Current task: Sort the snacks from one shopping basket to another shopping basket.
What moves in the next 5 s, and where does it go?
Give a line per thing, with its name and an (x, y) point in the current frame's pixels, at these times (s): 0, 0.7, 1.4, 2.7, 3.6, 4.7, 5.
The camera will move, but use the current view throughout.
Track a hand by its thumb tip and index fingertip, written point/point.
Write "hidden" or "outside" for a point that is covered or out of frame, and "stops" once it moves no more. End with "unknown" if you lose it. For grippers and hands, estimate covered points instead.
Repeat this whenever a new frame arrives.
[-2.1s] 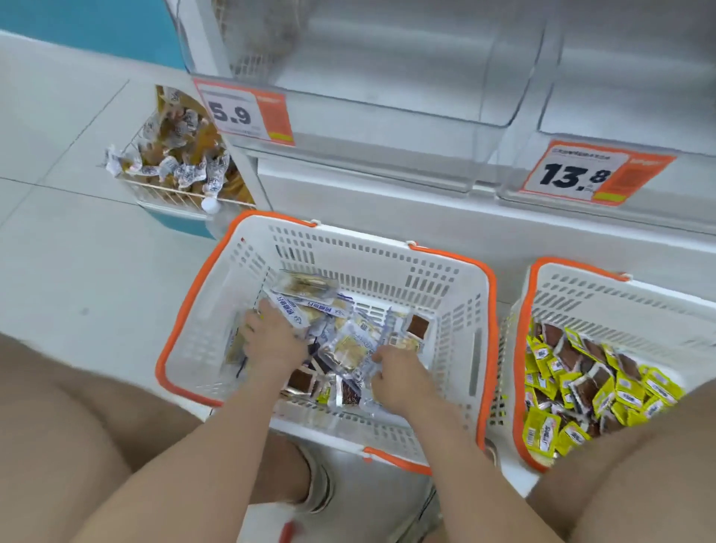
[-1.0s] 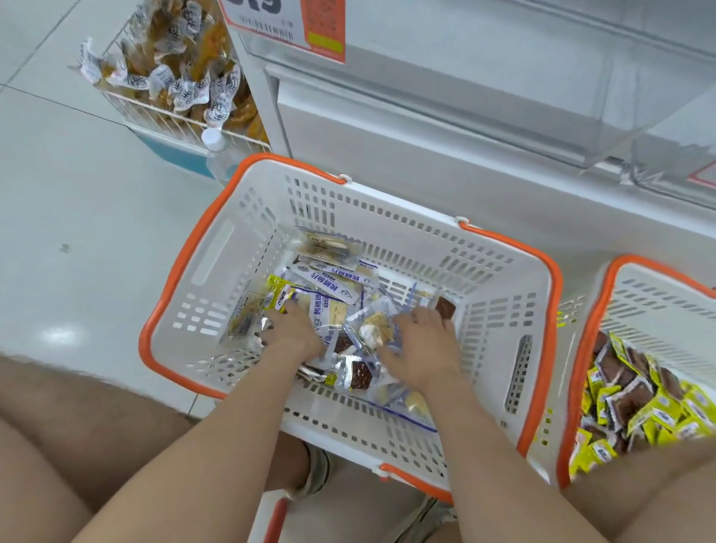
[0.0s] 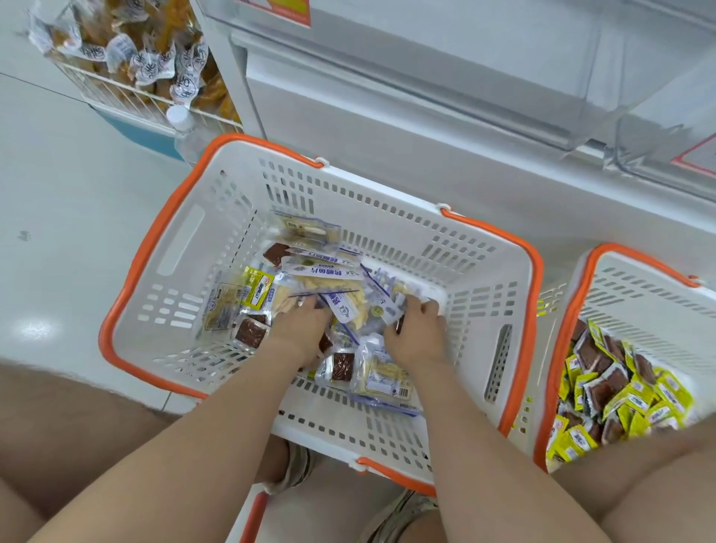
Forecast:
bunch of brown and yellow snack packets: hidden (290, 338) (302, 350) (294, 277) (652, 380) hidden hidden
small brown snack packet: (399, 322) (337, 365) hidden (357, 329) (656, 404) hidden hidden
clear and blue fish snack packet: hidden hidden hidden hidden hidden (347, 364) (378, 319)
left hand: (313, 355)/(323, 320) (293, 349)/(305, 320) (290, 356)/(319, 326) (309, 269)/(293, 259) (674, 345)/(667, 358) (336, 348)/(325, 336) (367, 298)/(359, 294)
right hand: (396, 327)/(408, 302) (346, 382)/(338, 337) (368, 333)/(357, 311) (344, 310)/(351, 315) (663, 372)/(655, 367) (392, 379)/(391, 358) (443, 309)/(445, 284)

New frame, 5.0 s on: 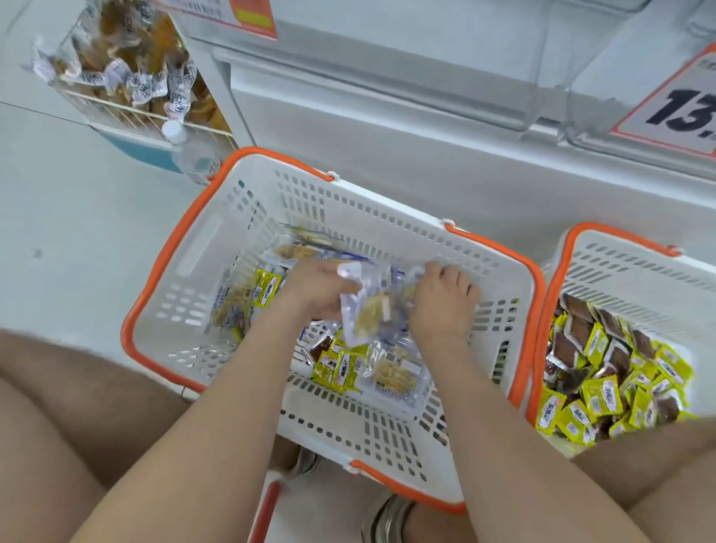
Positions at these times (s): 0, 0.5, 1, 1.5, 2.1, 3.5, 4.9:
bunch of yellow snack packets: (339, 364) (339, 364) (335, 373) (320, 380) (331, 381) (334, 317) (336, 351)
brown and yellow snack packets: hidden hidden hidden hidden hidden (291, 306) (301, 328)
clear and blue fish snack packet: (367, 305) (348, 282) stops
left hand: (360, 288)/(351, 285) (314, 294)/(282, 302) (320, 369)/(324, 359) (308, 390)/(297, 367) (291, 461)/(325, 411) (281, 311)/(284, 293) (284, 334)/(309, 304)
right hand: (435, 296)/(436, 272) (371, 356)/(362, 346) (352, 387)/(349, 344) (346, 387)/(315, 344) (338, 376)/(325, 360) (332, 311)/(345, 288) (354, 349)/(344, 330)

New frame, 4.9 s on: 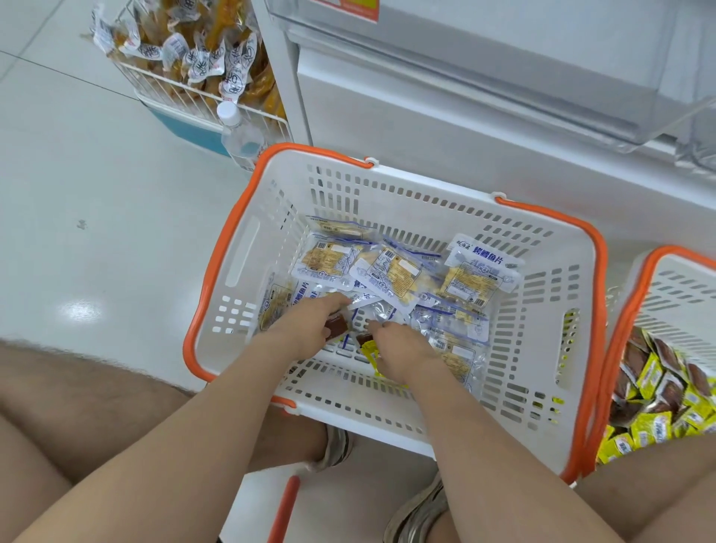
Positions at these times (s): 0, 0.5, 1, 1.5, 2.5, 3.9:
bunch of yellow snack packets: (373, 354) (378, 358) (383, 354) (541, 299) hidden hidden
brown and yellow snack packets: (337, 326) (340, 331) (339, 333) (473, 294) hidden hidden
small yellow snack packet: hidden hidden hidden (426, 393) (418, 370) (363, 316)
left hand: (320, 330)/(346, 302) (331, 336)/(345, 304) (330, 330)/(343, 306) (471, 302)/(483, 272) (390, 373)/(411, 352) (356, 303)/(353, 278)
right hand: (387, 352)/(378, 331) (396, 360)/(385, 337) (380, 354)/(393, 351) (552, 279)/(540, 314) (461, 368)/(464, 382) (413, 362)/(413, 352)

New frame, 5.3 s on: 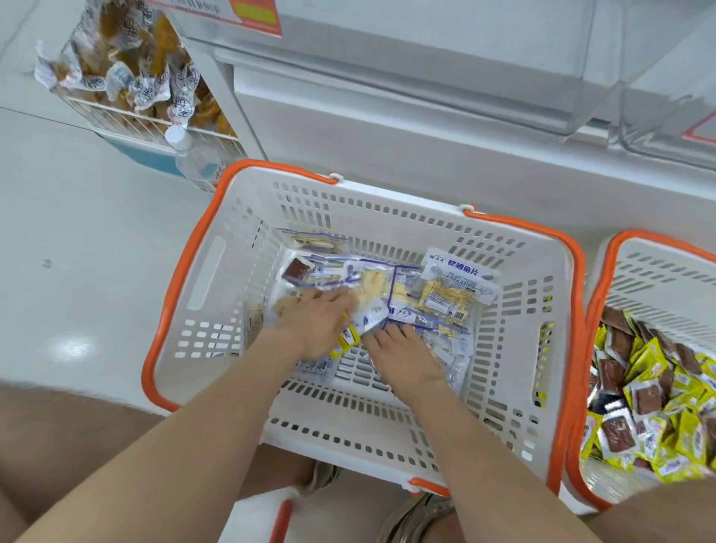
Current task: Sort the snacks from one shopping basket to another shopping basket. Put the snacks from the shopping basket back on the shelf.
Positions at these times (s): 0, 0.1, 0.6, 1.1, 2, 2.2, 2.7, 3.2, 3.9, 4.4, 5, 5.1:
small yellow snack packet: (346, 340) (340, 341) (304, 273) (333, 336) (372, 350) (373, 318) (490, 331) hidden hidden hidden hidden hidden
small brown snack packet: hidden hidden hidden hidden (406, 299) (419, 280) (495, 305) hidden hidden hidden hidden hidden
stack of white and blue fish snack packets: hidden hidden hidden hidden hidden hidden hidden hidden (386, 364) (396, 330) (432, 312) (443, 318)
left hand: (343, 320)/(346, 313) (336, 319)/(335, 314) (304, 265)/(297, 267) (329, 347)/(333, 310) (386, 363)/(366, 355) (392, 324)/(376, 323) (482, 338)/(446, 287) (497, 381)/(494, 392) (334, 369)/(363, 331) (349, 359)/(347, 352) (385, 337)/(390, 322) (394, 331)/(404, 311)
right hand: (394, 366)/(377, 336) (382, 371)/(383, 336) (384, 370)/(390, 345) (348, 292)/(362, 282) (392, 290)/(402, 297) (406, 272)/(410, 268) (464, 310)/(466, 272) (689, 406)/(695, 399) (426, 384)/(426, 343) (428, 326)/(448, 308) (461, 289)/(496, 230) (474, 288)/(495, 234)

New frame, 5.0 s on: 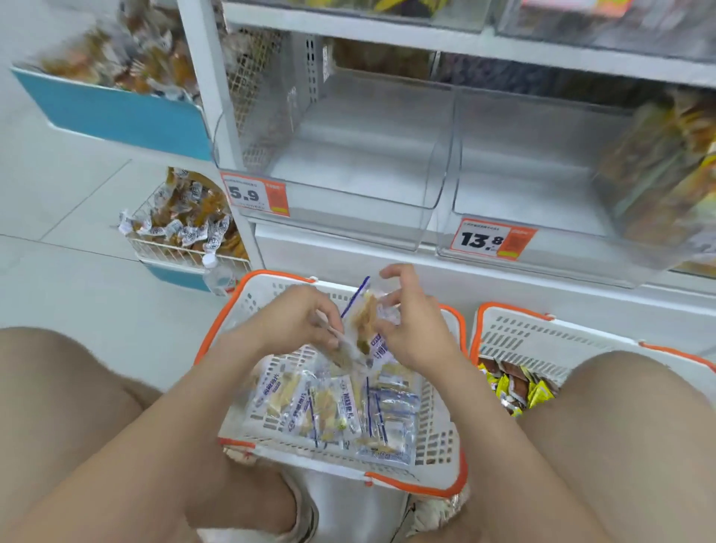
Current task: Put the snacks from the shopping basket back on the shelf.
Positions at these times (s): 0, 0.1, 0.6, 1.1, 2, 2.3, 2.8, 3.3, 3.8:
stack of white and blue fish snack packets: (358, 330) (358, 325) (374, 279) (371, 261) (334, 270) (347, 279) (363, 248) (380, 211) (320, 123)
left hand: (337, 349)/(338, 339) (338, 334)/(341, 322) (335, 241)/(343, 248) (355, 261)/(361, 226) (321, 252)/(331, 244) (313, 223)/(330, 237) (354, 221)/(353, 205) (343, 200)/(352, 169) (298, 130)/(286, 86)
right hand: (370, 317)/(380, 287) (370, 309)/(374, 286) (360, 258)/(363, 247) (361, 243)/(401, 217) (320, 305)/(322, 267) (364, 270)/(356, 251) (367, 231)/(424, 185) (387, 239)/(433, 188) (334, 150)/(344, 103)

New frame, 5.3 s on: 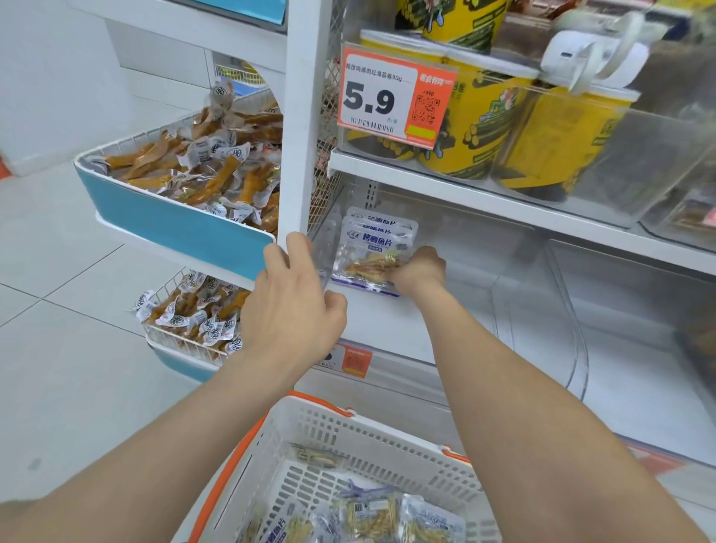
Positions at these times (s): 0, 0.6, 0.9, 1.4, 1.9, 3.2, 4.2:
white and blue fish snack packet: hidden hidden hidden hidden hidden outside (441, 518)
left hand: (329, 288)/(307, 255) (336, 295)/(315, 259) (338, 295)/(317, 263) (341, 295)/(321, 273) (376, 314)/(366, 311) outside (383, 456)/(391, 447)
right hand: (396, 276)/(410, 266) (382, 265)/(406, 261) (385, 261)/(424, 248) (391, 259)/(408, 260) (402, 283)/(397, 266) outside (501, 520)/(493, 521)

